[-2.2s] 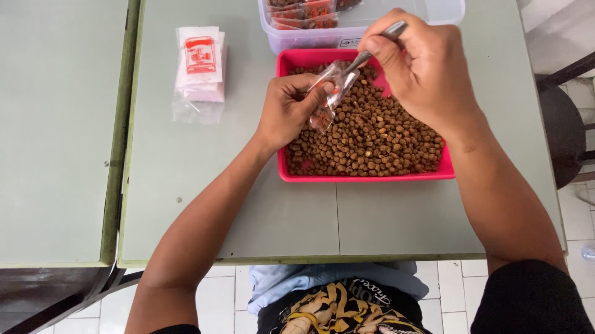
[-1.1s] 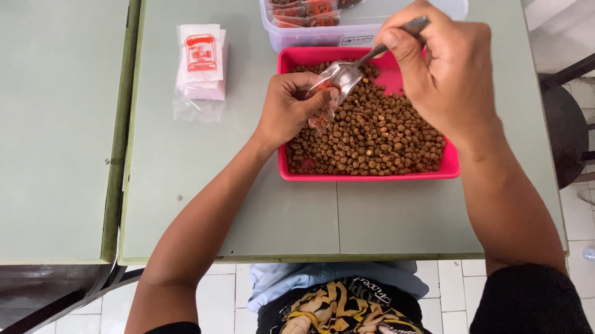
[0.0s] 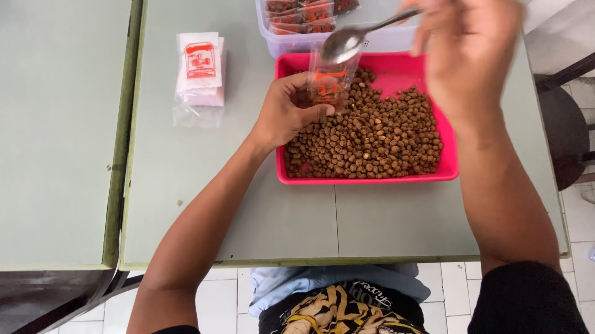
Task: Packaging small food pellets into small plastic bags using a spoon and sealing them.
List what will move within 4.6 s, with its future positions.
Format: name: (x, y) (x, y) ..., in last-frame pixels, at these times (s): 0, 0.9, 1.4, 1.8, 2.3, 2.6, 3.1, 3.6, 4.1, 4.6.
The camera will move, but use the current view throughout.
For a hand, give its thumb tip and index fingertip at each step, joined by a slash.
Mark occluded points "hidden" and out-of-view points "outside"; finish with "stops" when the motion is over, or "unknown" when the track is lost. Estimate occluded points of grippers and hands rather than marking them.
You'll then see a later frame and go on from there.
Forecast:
metal spoon: (377, 26) (459, 65) (416, 107) (420, 101) (436, 82) (452, 61) (411, 110) (425, 98) (430, 88) (433, 84)
small clear plastic bag with orange print: (331, 80) (318, 71) (308, 68) stops
left hand: (338, 111)/(342, 84) (333, 93)/(333, 81) (324, 94)/(314, 90) (331, 93)/(326, 81) (333, 95)/(328, 79) (330, 95)/(325, 80) stops
right hand: outside/(417, 29) (494, 40)/(480, 57) (426, 87)/(419, 99) (441, 69)/(431, 82) (478, 68)/(452, 74) (485, 49)/(464, 58) (419, 88)/(413, 105) (446, 64)/(436, 82) (457, 60)/(440, 76) (465, 57)/(450, 72)

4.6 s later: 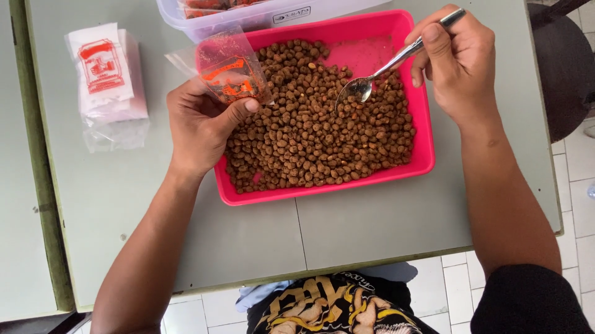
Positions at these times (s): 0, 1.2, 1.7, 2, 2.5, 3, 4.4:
metal spoon: (392, 62) (394, 65) (386, 35) (365, 6) outside outside (288, 33)
small clear plastic bag with orange print: (229, 71) (245, 83) (253, 91) (225, 86) (228, 83) (236, 81) (259, 89)
left hand: (258, 101)/(246, 83) (269, 112)/(256, 86) (263, 109)/(254, 90) (221, 90)/(246, 84) (239, 99)/(252, 92) (258, 110)/(255, 91) (269, 119)/(264, 88)
right hand: (428, 24)/(413, 42) (432, 10)/(418, 26) outside outside outside outside outside

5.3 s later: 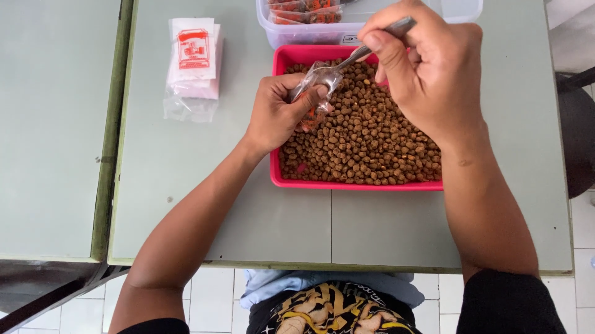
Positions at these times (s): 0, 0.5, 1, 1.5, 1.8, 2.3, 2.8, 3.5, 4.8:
metal spoon: (354, 57) (439, 8) (467, 54) (403, 108) (399, 113) (412, 103) (420, 98) (425, 95) (411, 44)
small clear plastic bag with orange print: (315, 95) (316, 68) (309, 57) (310, 58) (313, 60) (315, 61) (316, 62) (312, 66) (332, 89)
left hand: (327, 88)/(326, 105) (329, 102)/(330, 68) (330, 94)/(326, 69) (323, 85)/(313, 81) (326, 86)/(323, 75) (325, 87)/(323, 71) (324, 86)/(323, 73) (330, 94)/(327, 73) (326, 108)/(333, 90)
right hand: (374, 27)/(372, 42) outside/(501, 23) (509, 32)/(496, 40) (416, 87)/(410, 101) (411, 88)/(399, 95) (440, 67)/(424, 72) (453, 60)/(438, 66) (463, 55)/(445, 63) outside/(491, 13)

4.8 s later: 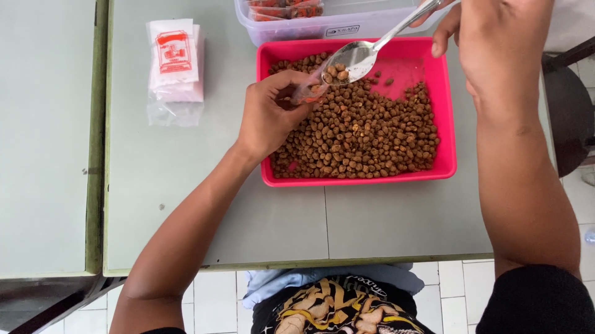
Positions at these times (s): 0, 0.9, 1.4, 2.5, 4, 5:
metal spoon: (392, 32) (337, 58) (379, 48) (370, 80) (393, 112) (395, 101)
small clear plastic bag with orange print: (316, 83) (311, 87) (313, 85) (278, 50) (289, 53) (292, 55)
left hand: (312, 103)/(317, 84) (314, 91)/(309, 105) (314, 90)/(316, 103) (297, 75)/(287, 50) (305, 81)/(297, 61) (307, 81)/(300, 62)
right hand: outside (343, 36)/(341, 42) (420, 31)/(396, 43) (395, 79)/(379, 78) (406, 92)/(395, 102) (421, 70)/(408, 76)

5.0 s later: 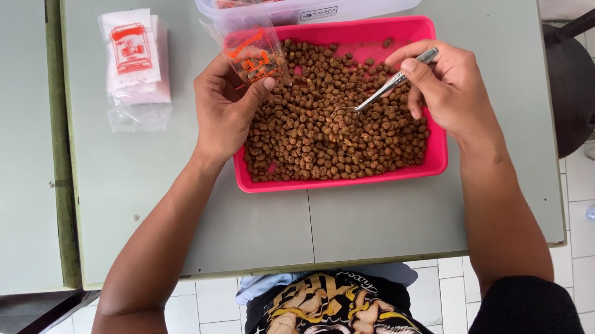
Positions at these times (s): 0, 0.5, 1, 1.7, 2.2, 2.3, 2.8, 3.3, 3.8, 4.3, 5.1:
metal spoon: (377, 95) (382, 82) (382, 82) (397, 84) (390, 88) (394, 86) (403, 81) (428, 27) (373, 8) (292, 58) outside
small clear plastic bag with orange print: (254, 50) (252, 50) (252, 50) (253, 49) (252, 50) (252, 50) (257, 51) (272, 65) (280, 73) (267, 84) (251, 64)
left hand: (273, 79)/(263, 58) (274, 79)/(265, 58) (273, 80)/(264, 56) (274, 79)/(264, 57) (274, 79)/(264, 58) (274, 80)/(264, 58) (276, 84)/(268, 61) (283, 95)/(274, 68) (277, 100)/(281, 77) (270, 92)/(279, 90) (273, 90)/(273, 66)
right hand: (403, 59)/(390, 66) (414, 52)/(402, 64) (415, 49)/(402, 63) (434, 66)/(418, 71) (417, 51)/(410, 67) (424, 46)/(416, 62) (438, 34)/(431, 53) outside outside (311, 37)/(310, 46) outside

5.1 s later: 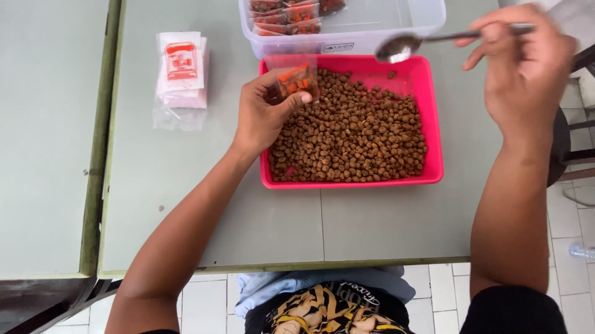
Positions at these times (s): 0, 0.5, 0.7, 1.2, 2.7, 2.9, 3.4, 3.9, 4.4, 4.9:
metal spoon: (446, 37) (436, 59) (422, 85) (389, 115) (410, 95) (412, 93) (418, 91) (423, 90) stops
small clear plastic bag with orange print: (295, 75) (296, 73) (295, 71) (298, 74) (297, 65) (298, 64) (298, 64) (299, 66) (301, 66) (315, 80)
left hand: (311, 95)/(310, 79) (312, 97)/(308, 77) (310, 95)/(306, 75) (310, 95)/(306, 73) (304, 89)/(300, 73) (304, 88)/(300, 71) (303, 89)/(300, 73) (304, 90)/(302, 73) (305, 90)/(302, 73) (316, 106)/(314, 80)
right hand: (490, 17)/(476, 31) (464, 46)/(452, 55) (449, 59)/(442, 73) (396, 94)/(392, 110) (435, 61)/(427, 78) (438, 59)/(432, 75) (445, 57)/(437, 73) (451, 54)/(443, 72) (455, 54)/(447, 71) (457, 56)/(447, 68)

